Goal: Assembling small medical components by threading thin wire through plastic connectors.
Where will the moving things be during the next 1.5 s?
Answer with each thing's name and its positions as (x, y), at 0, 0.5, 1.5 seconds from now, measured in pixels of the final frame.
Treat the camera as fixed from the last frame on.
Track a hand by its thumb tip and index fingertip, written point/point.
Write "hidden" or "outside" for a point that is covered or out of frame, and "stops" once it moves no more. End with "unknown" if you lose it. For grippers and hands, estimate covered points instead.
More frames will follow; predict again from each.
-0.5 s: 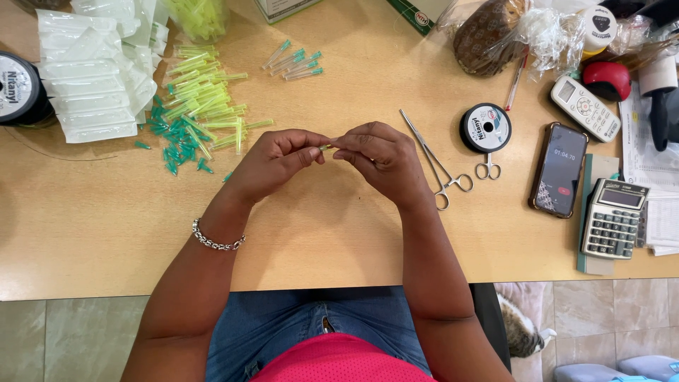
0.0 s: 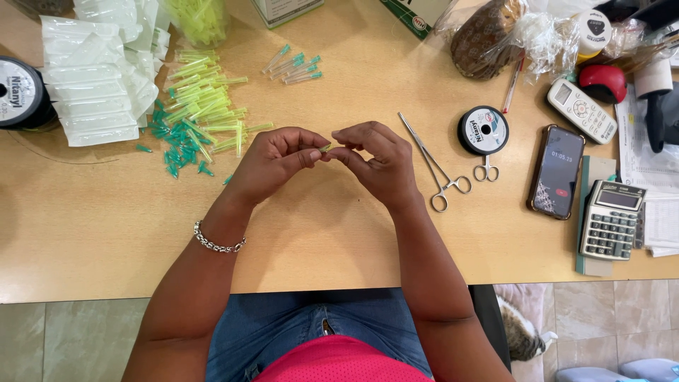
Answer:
left hand: (320, 156)/(327, 145) (319, 152)/(321, 137) (254, 85)/(247, 80)
right hand: (329, 148)/(334, 137) (327, 139)/(326, 135) (343, 122)/(337, 119)

